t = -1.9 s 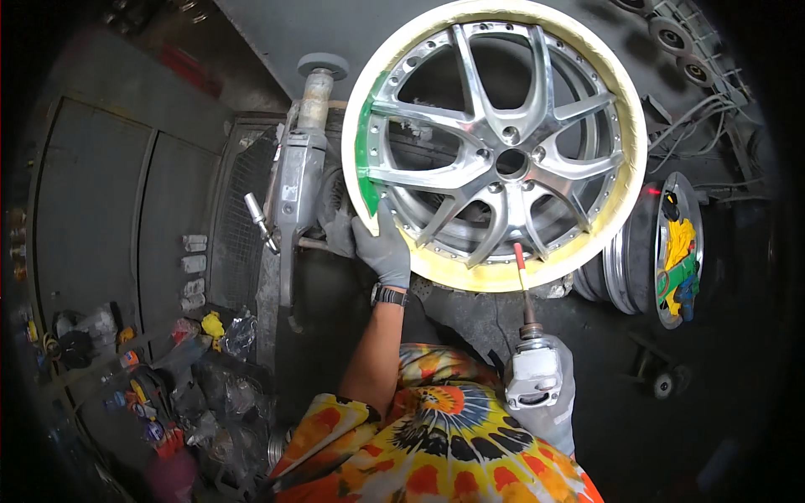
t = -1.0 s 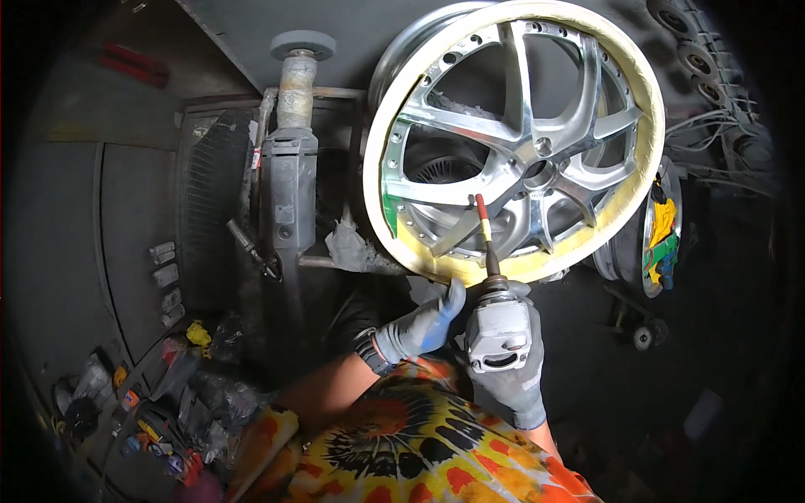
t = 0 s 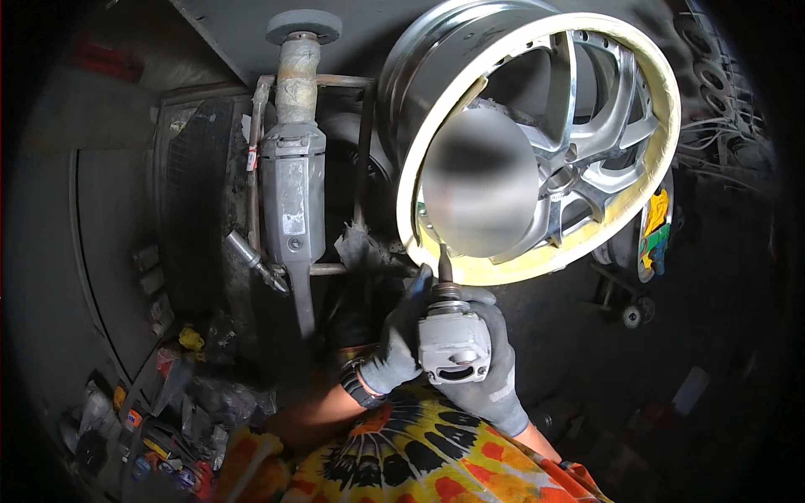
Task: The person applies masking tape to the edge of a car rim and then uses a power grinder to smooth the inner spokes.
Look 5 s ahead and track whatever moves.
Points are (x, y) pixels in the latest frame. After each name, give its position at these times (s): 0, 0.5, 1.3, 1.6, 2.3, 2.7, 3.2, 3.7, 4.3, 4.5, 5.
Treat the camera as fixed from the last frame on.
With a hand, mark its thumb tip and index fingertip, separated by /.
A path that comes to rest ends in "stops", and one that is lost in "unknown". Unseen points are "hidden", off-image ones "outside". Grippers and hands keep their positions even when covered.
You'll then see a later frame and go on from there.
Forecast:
grey power grinder with red sanding tip: (452, 329) (434, 331) (434, 339) (423, 335) (423, 335) (424, 331) (449, 337) (431, 335) (453, 342) (459, 343) (431, 339)
left hand: (422, 282)/(464, 285) (407, 273)/(469, 296) (406, 272)/(469, 302) (391, 268)/(458, 299) (385, 270)/(451, 294) (385, 265)/(459, 290) (425, 275)/(477, 296) (393, 270)/(462, 296) (426, 294)/(459, 298) (432, 298)/(460, 298) (395, 271)/(464, 298)
right hand: (425, 362)/(462, 305) (415, 365)/(447, 303) (415, 358)/(447, 308) (408, 356)/(441, 309) (407, 357)/(437, 306) (408, 359)/(440, 304) (421, 365)/(460, 308) (410, 364)/(441, 306) (425, 361)/(464, 307) (428, 360)/(466, 311) (411, 366)/(441, 309)

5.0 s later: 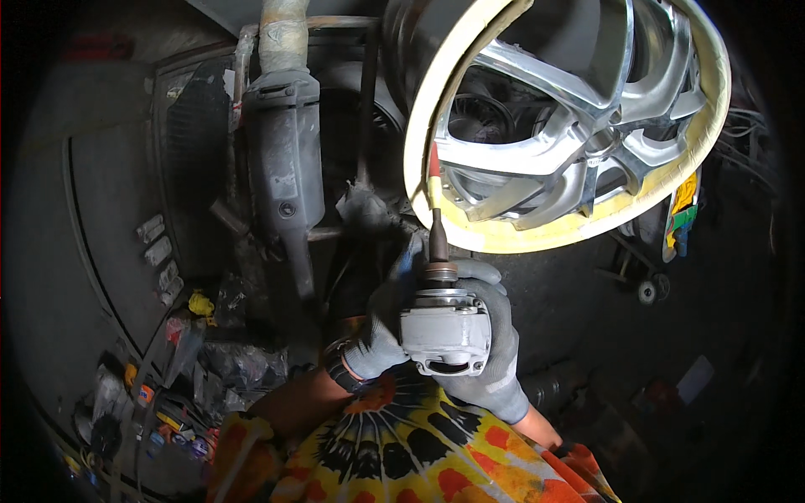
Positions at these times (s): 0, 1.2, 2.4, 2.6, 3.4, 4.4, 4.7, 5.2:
grey power grinder with red sanding tip: (444, 319) (514, 320) (486, 327) (504, 323) (443, 325) (586, 283) (587, 283) (530, 314)
left hand: (405, 238)/(484, 271) (475, 239)/(514, 265) (458, 259)/(507, 284) (476, 252)/(519, 264) (399, 237)/(487, 276) (546, 218)/(579, 236) (545, 222)/(575, 231) (500, 268)/(503, 253)
right hand: (421, 347)/(457, 286) (473, 330)/(526, 287) (448, 344)/(495, 289) (462, 335)/(514, 289) (428, 347)/(462, 284) (557, 303)/(589, 250) (557, 306)/(589, 249) (502, 331)/(535, 277)

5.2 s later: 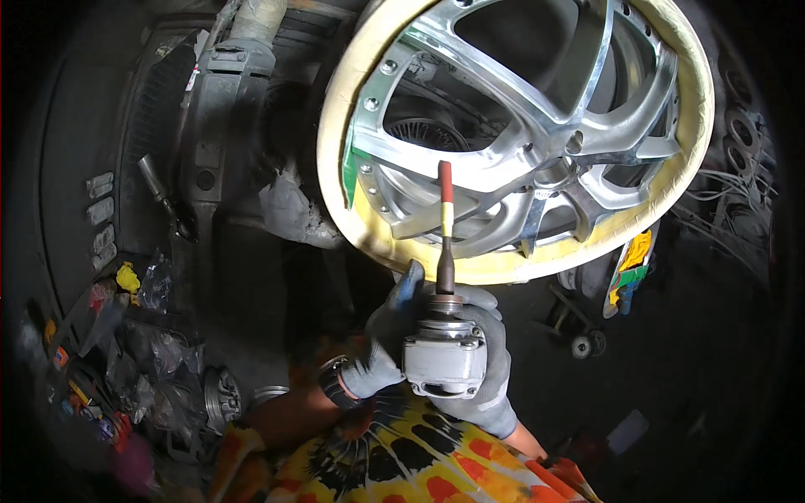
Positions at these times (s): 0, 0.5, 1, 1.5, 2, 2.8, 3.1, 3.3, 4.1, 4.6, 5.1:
grey power grinder with red sanding tip: (445, 348) (383, 331) (483, 341) (515, 313) (433, 341) (467, 345) (525, 314) (515, 312) (394, 324) (432, 339) (515, 308)
left hand: (417, 292)/(427, 280) (335, 239)/(432, 278) (429, 257)/(508, 288) (507, 302)/(477, 242) (391, 251)/(470, 293) (419, 256)/(499, 293) (491, 273)/(513, 261) (494, 270)/(500, 260) (353, 241)/(436, 269) (394, 249)/(473, 278) (484, 248)/(520, 254)
right hand: (410, 362)/(454, 307) (369, 363)/(405, 287) (455, 368)/(489, 306) (485, 338)/(525, 280) (407, 361)/(447, 303) (438, 365)/(477, 306) (488, 341)/(529, 284) (488, 338)/(525, 282) (390, 343)/(413, 285) (425, 355)/(452, 299) (489, 331)/(525, 277)

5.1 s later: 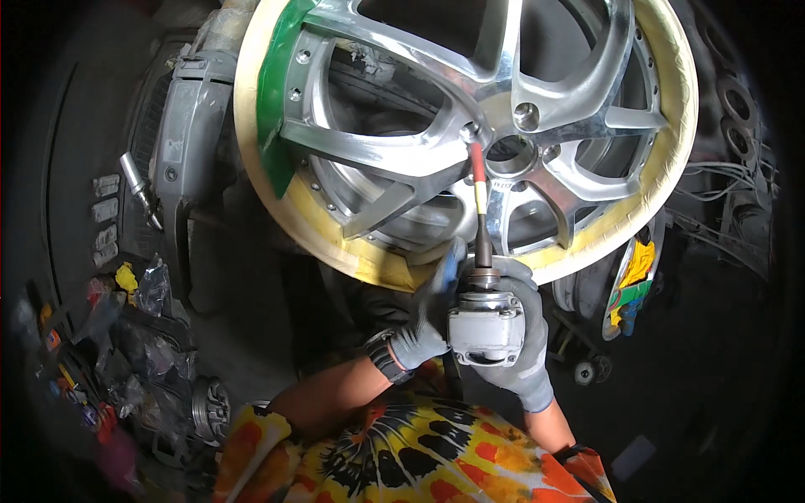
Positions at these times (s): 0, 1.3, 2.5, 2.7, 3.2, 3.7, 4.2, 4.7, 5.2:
grey power grinder with red sanding tip: (485, 319) (472, 325) (415, 340) (432, 340) (409, 336) (402, 334) (347, 329) (338, 321) (389, 332)
left hand: (452, 254)/(495, 262) (437, 244)/(501, 269) (392, 258)/(448, 283) (384, 259)/(451, 284) (392, 264)/(432, 278) (402, 259)/(429, 277) (334, 244)/(389, 279) (332, 243)/(388, 278) (387, 267)/(415, 270)
right hand: (452, 344)/(492, 282) (445, 346)/(482, 288) (397, 358)/(428, 302) (408, 352)/(444, 304) (389, 341)/(424, 306) (383, 339)/(417, 305) (346, 332)/(366, 296) (341, 326)/(357, 289) (368, 345)/(398, 303)

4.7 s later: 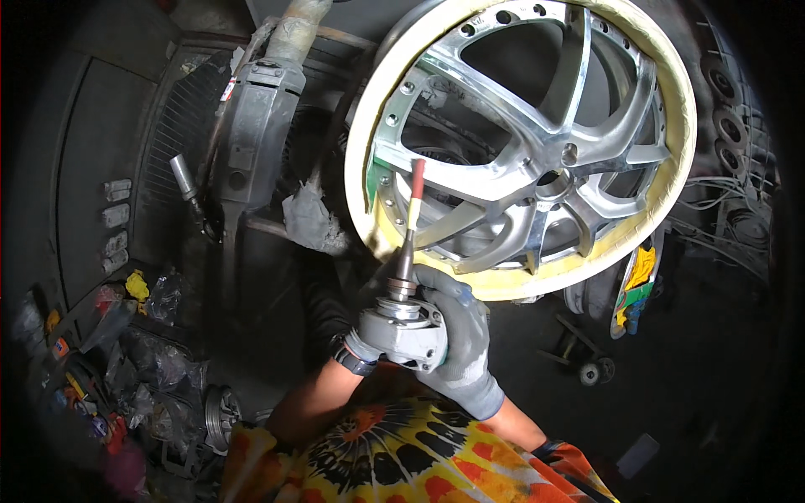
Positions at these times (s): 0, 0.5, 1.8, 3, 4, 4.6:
grey power grinder with red sanding tip: (401, 326) (442, 334) (480, 344) (460, 349) (469, 343) (434, 338)
left hand: (390, 254)/(442, 286) (432, 275)/(458, 278) (443, 278)/(496, 303) (429, 296)/(452, 294) (443, 279)/(493, 294) (391, 270)/(451, 294)
right hand: (406, 330)/(426, 296) (427, 346)/(463, 306) (446, 369)/(490, 317) (418, 369)/(469, 314) (425, 371)/(480, 310) (388, 375)/(447, 302)

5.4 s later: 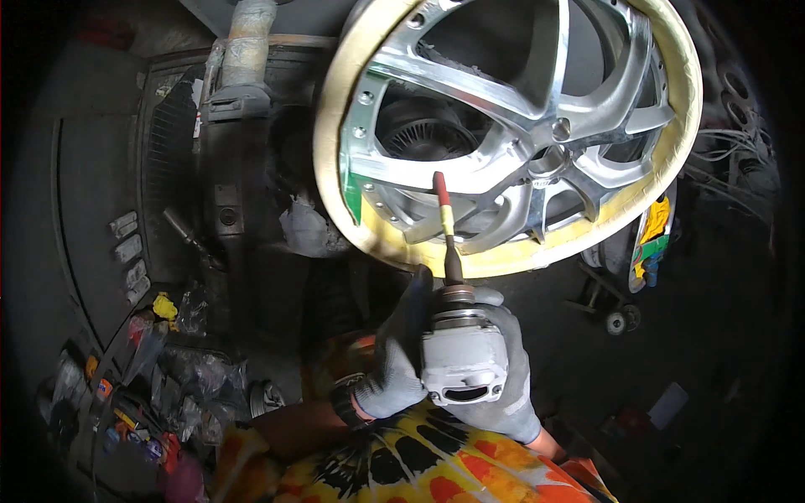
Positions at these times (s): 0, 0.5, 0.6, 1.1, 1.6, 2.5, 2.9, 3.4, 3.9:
grey power grinder with red sanding tip: (462, 342) (532, 304) (531, 304) (460, 337) (407, 321) (514, 319) (464, 331) (539, 305) (510, 326)
left hand: (418, 280)/(479, 290) (515, 288)/(505, 238) (512, 280)/(512, 248) (418, 289)/(466, 287) (363, 277)/(423, 277) (469, 269)/(518, 272) (406, 280)/(477, 281) (500, 273)/(530, 263) (461, 277)/(506, 278)
right hand: (428, 375)/(469, 309) (487, 342)/(533, 275) (488, 340)/(534, 274) (425, 373)/(468, 305) (395, 372)/(422, 290) (484, 353)/(522, 288) (447, 376)/(477, 299) (502, 346)/(538, 276) (482, 363)/(512, 295)

